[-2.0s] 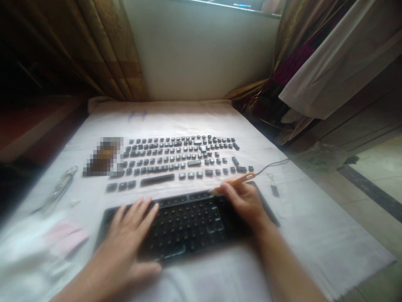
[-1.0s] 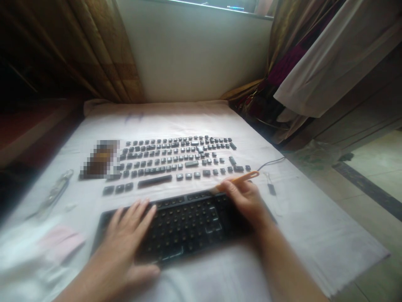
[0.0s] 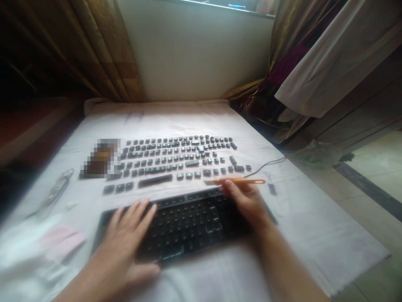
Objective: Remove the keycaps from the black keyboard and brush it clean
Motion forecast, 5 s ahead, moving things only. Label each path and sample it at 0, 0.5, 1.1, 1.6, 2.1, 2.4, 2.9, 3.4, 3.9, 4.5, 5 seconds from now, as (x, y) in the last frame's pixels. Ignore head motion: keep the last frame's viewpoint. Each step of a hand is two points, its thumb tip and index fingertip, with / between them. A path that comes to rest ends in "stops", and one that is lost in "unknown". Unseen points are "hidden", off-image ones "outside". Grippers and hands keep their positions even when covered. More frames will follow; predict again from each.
orange-handled brush: (236, 181) (235, 182) (233, 182) (229, 184) (232, 183) (239, 182) (238, 181) (237, 182) (237, 182) (229, 187) (226, 188)
left hand: (156, 264)/(155, 209) (118, 211)/(120, 198) (108, 203)/(108, 205) (108, 205)/(110, 207) (108, 205)/(112, 208) (108, 204)/(112, 207) (107, 204)/(110, 207) (108, 204)/(111, 206) (107, 204)/(111, 208) stops
right hand: (224, 182)/(219, 183) (226, 180)/(227, 186) (224, 180)/(225, 184) (220, 183)/(221, 189) (218, 183)/(221, 189) (226, 180)/(226, 186) (227, 179)/(226, 185) (226, 179)/(226, 186) (226, 179)/(226, 186) (222, 185)/(222, 191) (216, 187)/(216, 193)

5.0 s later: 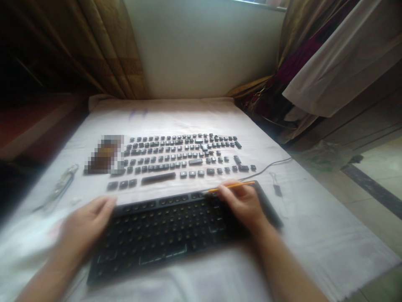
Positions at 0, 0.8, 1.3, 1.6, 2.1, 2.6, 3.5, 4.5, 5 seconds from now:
right hand: (220, 186)/(219, 192) (224, 184)/(223, 191) (223, 185)/(219, 189) (220, 187)/(217, 193) (220, 187)/(216, 191) (224, 185)/(223, 192) (224, 183)/(223, 191) (224, 185)/(218, 184) (224, 184)/(218, 184)

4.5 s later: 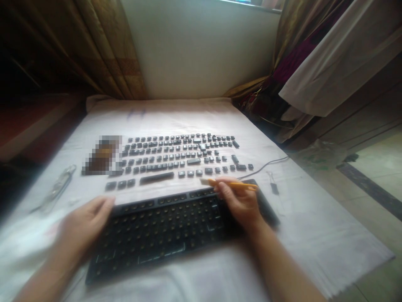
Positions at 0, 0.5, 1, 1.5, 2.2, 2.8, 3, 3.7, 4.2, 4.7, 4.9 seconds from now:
orange-handled brush: (229, 184) (230, 185) (235, 183) (231, 185) (233, 184) (228, 187) (227, 188) (222, 190) (226, 190) (223, 191) (222, 191)
right hand: (222, 184)/(216, 182) (222, 183)/(216, 183) (225, 182)/(220, 184) (223, 183)/(218, 188) (224, 183)/(219, 184) (220, 186)/(215, 187) (218, 189)/(212, 190) (213, 191)/(207, 192) (218, 190)/(211, 188) (214, 191)/(206, 192) (213, 191)/(205, 192)

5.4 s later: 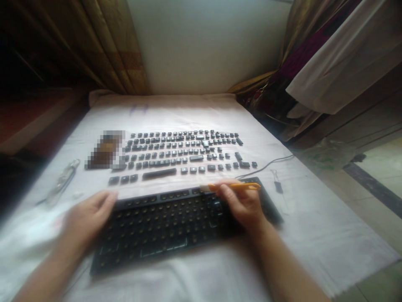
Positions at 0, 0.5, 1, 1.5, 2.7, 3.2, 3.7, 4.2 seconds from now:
orange-handled brush: (231, 187) (226, 188) (225, 187) (229, 188) (228, 187) (226, 188) (223, 189) (230, 186)
right hand: (221, 186)/(214, 186) (218, 187)/(210, 190) (216, 188)/(209, 188) (220, 187)/(212, 189) (219, 186)/(209, 181) (218, 185)/(210, 189) (215, 188)/(206, 185) (222, 184)/(217, 186)

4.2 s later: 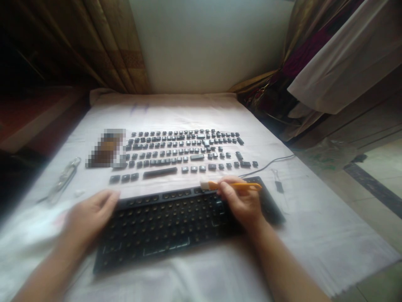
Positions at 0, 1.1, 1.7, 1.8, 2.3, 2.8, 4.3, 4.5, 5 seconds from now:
orange-handled brush: (231, 185) (226, 188) (226, 189) (226, 189) (225, 189) (228, 188) (227, 187) (225, 188) (245, 180)
right hand: (223, 183)/(218, 186) (216, 187)/(210, 189) (218, 187)/(212, 190) (217, 187)/(211, 191) (216, 188)/(208, 187) (220, 186)/(214, 188) (217, 185)/(212, 192) (216, 187)/(209, 189) (238, 175)/(231, 173)

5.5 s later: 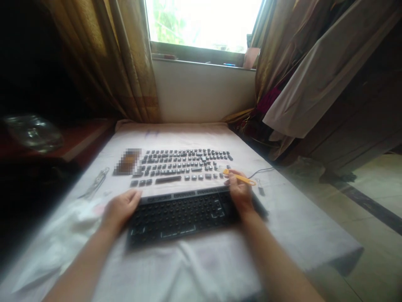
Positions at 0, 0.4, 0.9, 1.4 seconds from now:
orange-handled brush: (237, 177) (220, 185) (215, 188) (219, 181)
right hand: (230, 172)/(228, 172) (215, 183)/(209, 184) (208, 189)/(202, 187) (214, 179)/(208, 178)

